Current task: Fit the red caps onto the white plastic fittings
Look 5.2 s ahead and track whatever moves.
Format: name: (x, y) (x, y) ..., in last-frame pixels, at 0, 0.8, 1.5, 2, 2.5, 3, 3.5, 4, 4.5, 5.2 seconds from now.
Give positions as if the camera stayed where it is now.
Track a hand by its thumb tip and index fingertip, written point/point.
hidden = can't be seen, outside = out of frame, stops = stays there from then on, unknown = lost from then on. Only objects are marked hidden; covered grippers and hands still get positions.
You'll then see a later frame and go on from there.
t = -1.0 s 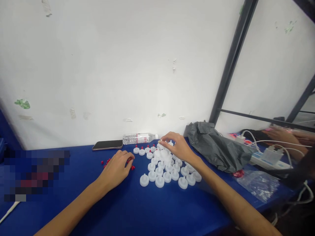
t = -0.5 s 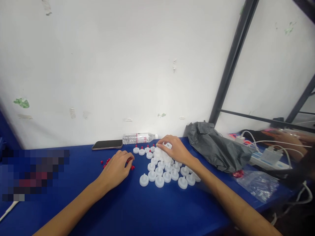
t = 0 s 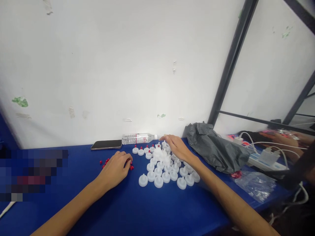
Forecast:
white plastic fitting: (158, 147) (154, 154) (149, 162) (177, 130) (171, 141) (169, 146) (169, 147) hidden hidden hidden
small red cap: (153, 146) (153, 146) (153, 146) (153, 146) (153, 146) (153, 146) (153, 146) (153, 146) (153, 146) (146, 154)
left hand: (131, 159)/(133, 164) (130, 154)/(134, 152) (143, 163)/(146, 168) (129, 151)/(126, 161) (133, 158)/(136, 159) (133, 159)/(137, 160) (132, 159)/(136, 159) (132, 160)/(136, 160) (134, 166)/(137, 167) (133, 163)/(136, 166)
right hand: (167, 136)/(160, 141) (166, 137)/(162, 135) (149, 166)/(138, 155) (176, 132)/(173, 125) (170, 139)/(169, 139) (167, 146)/(169, 145) (167, 147)/(168, 148) (173, 133)/(170, 141) (168, 143)/(161, 143) (163, 131)/(160, 129)

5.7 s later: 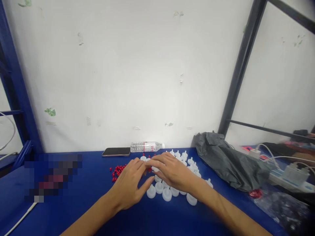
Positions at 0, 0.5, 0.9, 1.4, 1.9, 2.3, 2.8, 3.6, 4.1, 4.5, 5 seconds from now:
white plastic fitting: (155, 168) (156, 170) (192, 132) (182, 143) (173, 151) (170, 154) (171, 154) (171, 154) hidden hidden hidden
left hand: (151, 175)/(151, 174) (151, 167)/(149, 180) (137, 156)/(130, 169) (137, 165)/(140, 167) (139, 167)/(142, 168) (138, 169)/(142, 170) (139, 169)/(143, 170) (139, 171)/(142, 170) (139, 172)/(141, 174) (139, 171)/(141, 174) (139, 169)/(142, 171)
right hand: (156, 171)/(145, 164) (153, 177)/(147, 168) (190, 135)/(190, 129) (180, 141)/(181, 142) (173, 147)/(173, 149) (170, 150)/(170, 151) (170, 149)/(170, 151) (170, 149)/(169, 151) (173, 155)/(173, 156) (169, 157)/(162, 159) (169, 156)/(163, 157)

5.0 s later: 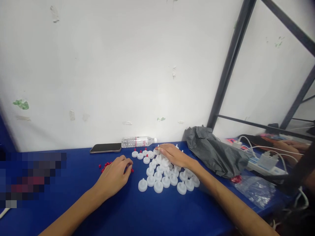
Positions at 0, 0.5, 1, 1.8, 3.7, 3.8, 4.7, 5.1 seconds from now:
white plastic fitting: (145, 153) (145, 153) (145, 153) (145, 153) (145, 153) (145, 153) (145, 154) (142, 159)
white plastic fitting: (146, 160) (146, 160) (146, 160) (146, 160) (148, 154) (161, 140) hidden hidden
white plastic fitting: (151, 155) (152, 156) (147, 168) (168, 153) hidden hidden hidden hidden
small red cap: (146, 149) (146, 149) (146, 149) (146, 149) (146, 149) (146, 149) (139, 156) (136, 159)
left hand: (130, 165)/(132, 167) (138, 164)/(140, 157) (140, 167)/(140, 173) (131, 166)/(132, 169) (135, 156)/(131, 169) unknown
right hand: (160, 150)/(154, 151) (151, 161)/(145, 155) (145, 174)/(138, 162) (166, 151)/(166, 153) (149, 156)/(146, 151) (159, 145)/(157, 142) (143, 152)/(146, 157) (140, 164)/(137, 159)

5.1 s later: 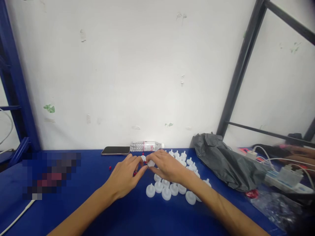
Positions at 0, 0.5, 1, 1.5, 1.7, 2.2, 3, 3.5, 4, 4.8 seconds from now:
white plastic fitting: (143, 158) (143, 158) (143, 158) (143, 158) (143, 158) (143, 158) (141, 160) (140, 158) (140, 161) (141, 165)
white plastic fitting: (148, 161) (148, 161) (148, 161) (147, 160) (146, 160) (156, 150) hidden hidden (152, 162) (152, 162)
white plastic fitting: (151, 163) (163, 154) (150, 170) stops
small red cap: (143, 153) (143, 153) (143, 153) (143, 153) hidden hidden hidden (134, 157) hidden hidden
small red cap: (149, 156) (149, 156) (149, 156) (143, 157) (141, 158) hidden hidden hidden hidden hidden
left hand: (144, 166)/(142, 169) (137, 158)/(130, 173) (135, 167)/(134, 170) (135, 163)/(136, 166) (139, 161)/(139, 162) (136, 151)/(130, 166) (131, 168)/(132, 169) (136, 158)/(134, 162) (129, 149)/(123, 161) (131, 166)/(131, 170)
right hand: (149, 168)/(147, 163) (157, 157)/(155, 156) (151, 168)/(150, 168) (146, 162)/(144, 160) (147, 164)/(142, 160) (153, 156)/(149, 152) (139, 162)/(138, 159) (140, 163)/(136, 156) (146, 153)/(143, 151) (147, 147)/(147, 149)

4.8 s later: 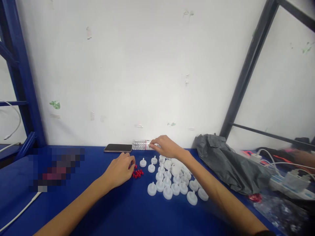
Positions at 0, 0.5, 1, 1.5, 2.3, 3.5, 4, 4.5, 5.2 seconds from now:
right hand: (150, 146)/(150, 148) (163, 133)/(161, 135) (172, 159)/(173, 160) (172, 161)/(174, 164) (172, 158)/(174, 161) (176, 154)/(171, 150) (173, 157)/(169, 158) (176, 159)/(171, 159) (173, 160)/(171, 162)

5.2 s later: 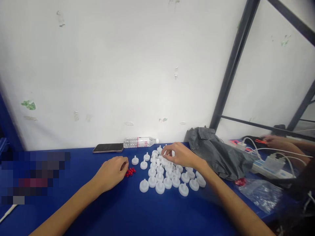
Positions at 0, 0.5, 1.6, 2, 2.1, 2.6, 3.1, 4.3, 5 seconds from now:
right hand: (165, 156)/(162, 157) (164, 158)/(160, 159) (183, 139)/(181, 139) (181, 143)/(179, 142) (178, 147)/(178, 144) (176, 149)/(176, 145) (176, 149)/(176, 146) (179, 147)/(179, 146) (177, 148)/(175, 146)

